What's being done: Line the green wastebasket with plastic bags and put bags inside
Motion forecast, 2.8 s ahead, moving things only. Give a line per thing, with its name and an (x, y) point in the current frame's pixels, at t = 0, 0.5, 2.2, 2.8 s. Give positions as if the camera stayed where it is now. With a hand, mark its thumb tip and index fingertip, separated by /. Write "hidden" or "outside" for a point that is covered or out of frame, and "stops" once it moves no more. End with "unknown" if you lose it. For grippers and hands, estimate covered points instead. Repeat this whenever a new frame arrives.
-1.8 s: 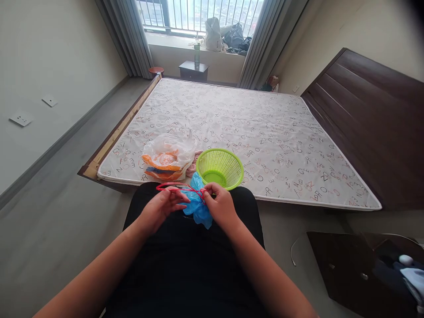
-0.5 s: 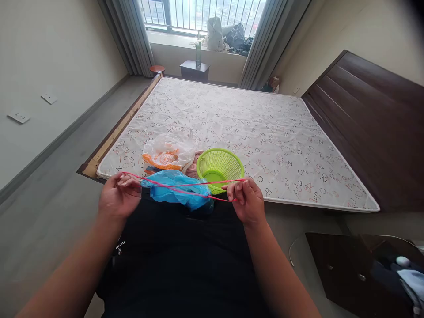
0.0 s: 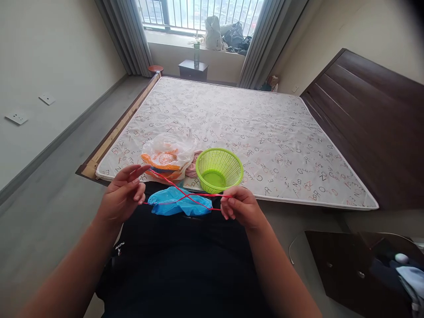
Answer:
blue plastic drawstring bag: (179, 202) (185, 205) (191, 195) (196, 202)
left hand: (141, 181)/(139, 165) (155, 186)/(151, 175) (197, 241)/(210, 202) (164, 191)/(169, 186)
right hand: (226, 200)/(221, 200) (220, 203)/(216, 214) (184, 231)/(184, 230) (251, 180)/(232, 186)

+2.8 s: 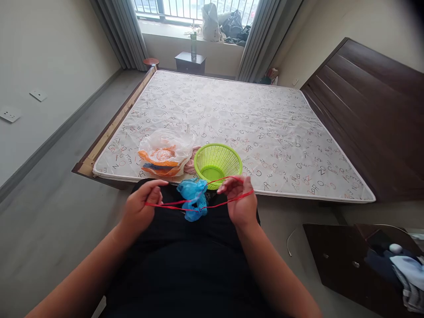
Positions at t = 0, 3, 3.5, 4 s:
blue plastic drawstring bag: (193, 199) (190, 212) (181, 221) (176, 190)
right hand: (249, 175)/(229, 181) (184, 205)/(185, 204) (203, 190)/(204, 192) (208, 189)/(210, 189)

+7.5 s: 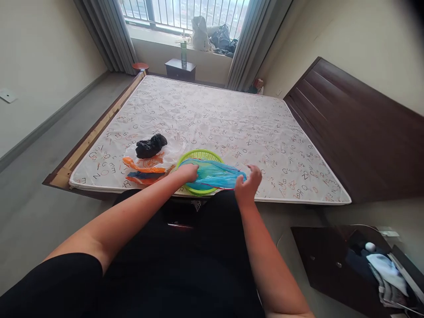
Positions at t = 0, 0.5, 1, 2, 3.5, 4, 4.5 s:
blue plastic drawstring bag: (213, 174) (205, 172) (204, 179) (204, 183) (199, 191) (203, 186) (204, 187)
green plastic wastebasket: (201, 172) (201, 172) (201, 172) (204, 182) (162, 184) (146, 178) (142, 179)
left hand: (197, 176)/(197, 169) (190, 173)/(188, 164) (188, 175)/(184, 165) (188, 175)/(186, 162) (179, 191)/(176, 178) stops
right hand: (241, 174)/(246, 163) (212, 188)/(211, 188) (218, 190)/(215, 193) (216, 165)/(216, 157) (193, 196)/(197, 196) (190, 194)/(188, 193) (196, 196)/(193, 197)

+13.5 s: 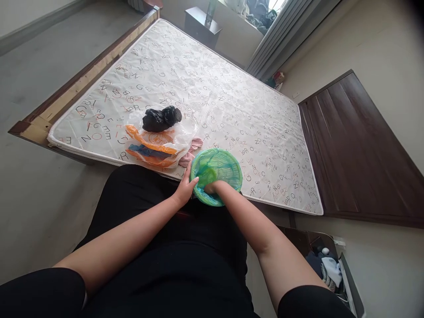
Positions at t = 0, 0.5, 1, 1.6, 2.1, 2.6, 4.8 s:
crumpled black plastic bag: (162, 118) (162, 118) (162, 118) (162, 118) (166, 116) (164, 113) (172, 195)
left hand: (197, 177)/(192, 161) (199, 182)/(190, 160) (199, 181)/(192, 161) (173, 158)/(164, 143) (170, 120)/(154, 103) (164, 118)/(160, 116) unknown

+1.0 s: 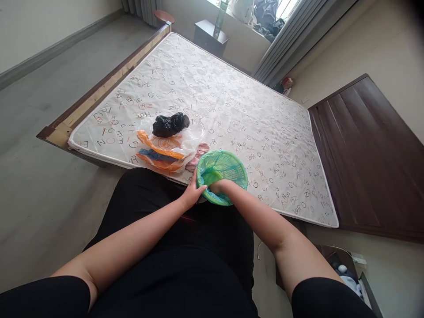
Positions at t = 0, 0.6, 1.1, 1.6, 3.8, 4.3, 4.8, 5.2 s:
crumpled black plastic bag: (170, 125) (170, 125) (175, 122) (173, 119) (179, 199) (179, 198) (183, 199) (217, 169)
left hand: (206, 185)/(199, 166) (181, 163)/(173, 148) (179, 125)/(164, 110) (173, 124)/(170, 122) unknown
right hand: (207, 184)/(208, 185) (248, 215)/(242, 210) (243, 216)/(236, 212) (240, 210)/(234, 207) (178, 219)/(184, 194) (178, 218)/(184, 194) (194, 208)/(189, 197) (228, 179)/(224, 166)

